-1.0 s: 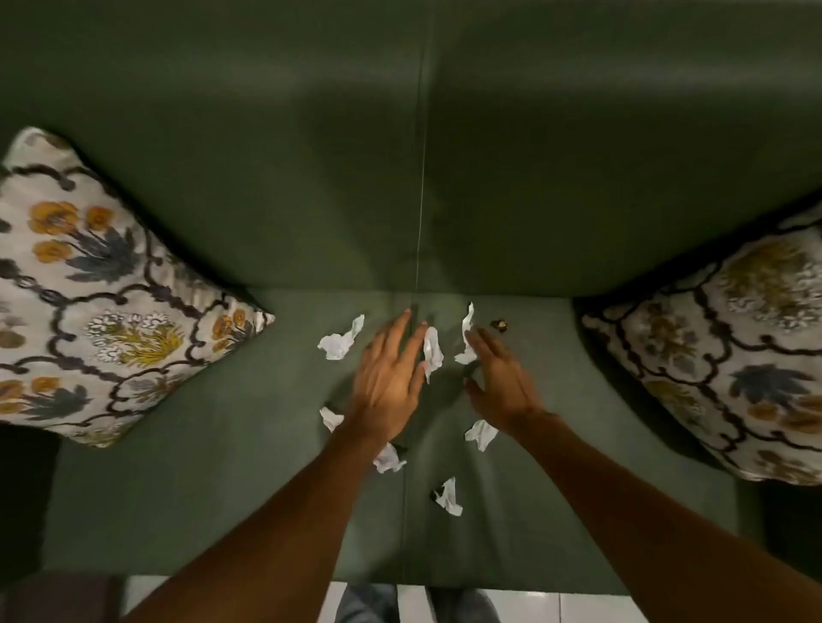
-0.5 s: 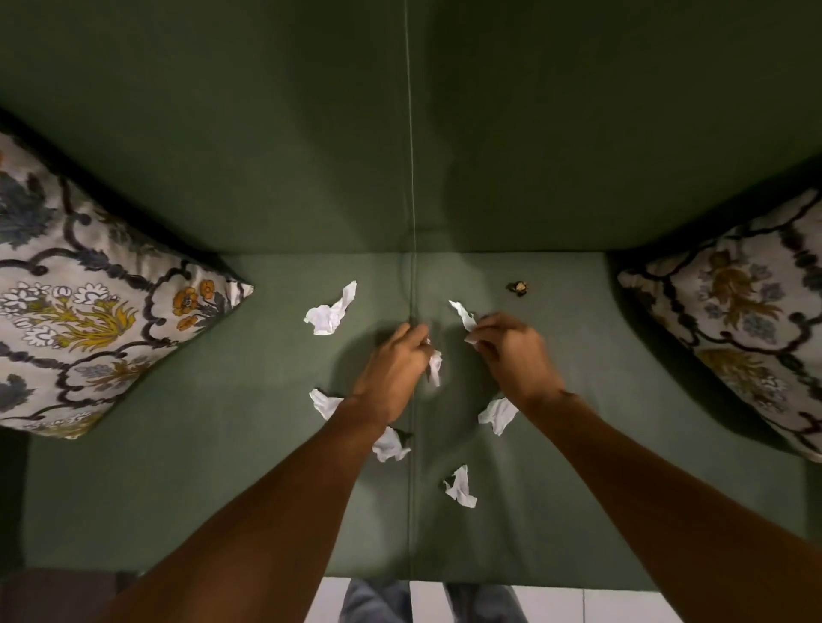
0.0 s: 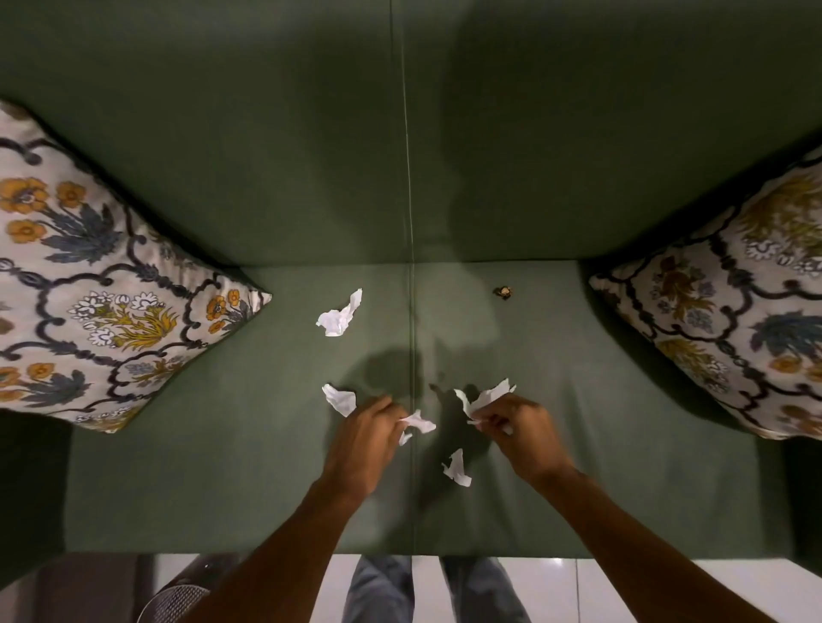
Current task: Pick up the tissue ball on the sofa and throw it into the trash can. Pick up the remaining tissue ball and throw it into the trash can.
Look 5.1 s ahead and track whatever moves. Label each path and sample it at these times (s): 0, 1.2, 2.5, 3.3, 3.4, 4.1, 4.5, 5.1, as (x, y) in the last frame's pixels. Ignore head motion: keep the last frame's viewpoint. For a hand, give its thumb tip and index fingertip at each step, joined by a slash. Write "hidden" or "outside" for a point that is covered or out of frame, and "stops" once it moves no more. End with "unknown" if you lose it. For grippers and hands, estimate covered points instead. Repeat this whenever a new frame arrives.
crumpled white tissue: (419, 423) (294, 505) hidden hidden hidden hidden hidden hidden
crumpled white tissue: (467, 403) (323, 472) hidden hidden hidden hidden hidden hidden
crumpled white tissue: (405, 437) (294, 508) hidden hidden hidden hidden hidden hidden
crumpled white tissue: (495, 394) (341, 469) hidden hidden hidden hidden hidden hidden
crumpled white tissue: (339, 399) (339, 399) (339, 399) (339, 399) (339, 399) (406, 444) (458, 458) (440, 457)
crumpled white tissue: (339, 316) (339, 316) (339, 316) (339, 316) (339, 316) (405, 332) (484, 313) (456, 319)
crumpled white tissue: (457, 469) (457, 469) (457, 469) (457, 469) (457, 469) (457, 469) (465, 485) (441, 458)
left hand: (402, 418)/(402, 421) (290, 517)/(278, 514) outside (307, 399)/(285, 380) (328, 393)/(305, 371) (400, 446)/(395, 441) (459, 497)/(454, 490) (436, 469)/(437, 468)
right hand: (481, 426)/(475, 417) (329, 475)/(326, 466) (176, 622)/(171, 609) (332, 351)/(321, 331) (347, 340)/(332, 308) (412, 333)/(409, 328) (493, 322)/(491, 315) (468, 325)/(463, 318)

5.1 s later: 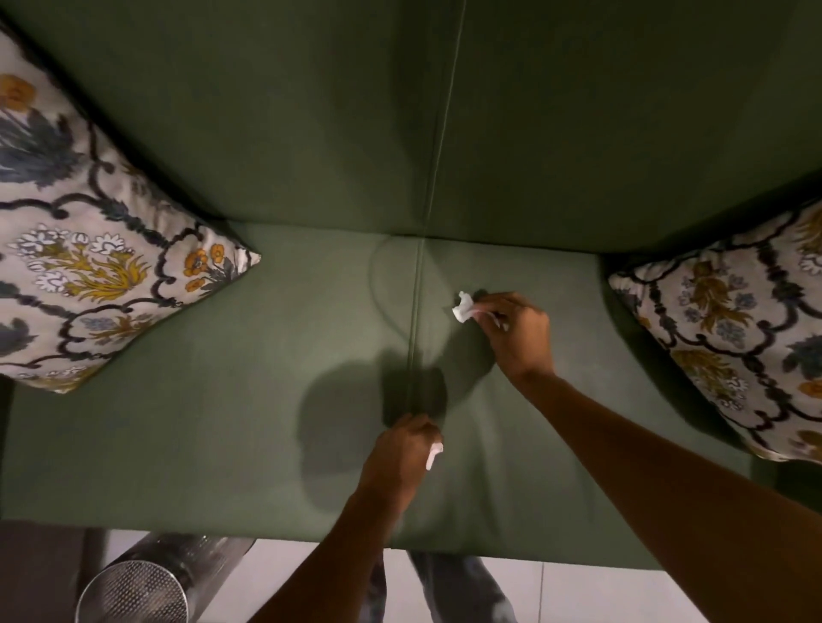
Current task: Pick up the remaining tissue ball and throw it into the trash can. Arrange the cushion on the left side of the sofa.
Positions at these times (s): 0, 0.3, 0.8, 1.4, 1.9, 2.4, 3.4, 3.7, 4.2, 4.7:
crumpled white tissue: (434, 453) (379, 443) (212, 529) hidden hidden hidden hidden hidden hidden hidden
crumpled white tissue: (466, 307) (387, 337) (211, 467) outside hidden hidden hidden hidden hidden hidden
crumpled white tissue: (434, 453) (381, 442) (223, 522) hidden hidden hidden hidden hidden hidden hidden
floral patterned cushion: (90, 231) (90, 231) (90, 231) (90, 231) (90, 231) (90, 231) (70, 199) (108, 203) (228, 194) (206, 239)
left hand: (429, 465)/(431, 465) (367, 433)/(375, 431) (198, 534)/(195, 526) outside outside (16, 621)/(5, 609) outside outside outside/(9, 218) (248, 376)/(267, 381)
right hand: (480, 315)/(475, 306) (400, 341)/(392, 336) (212, 477)/(209, 475) outside outside/(94, 605) (44, 614)/(55, 566) (43, 213)/(142, 183) (75, 249)/(160, 220) (212, 271)/(266, 240) (387, 333)/(436, 313)

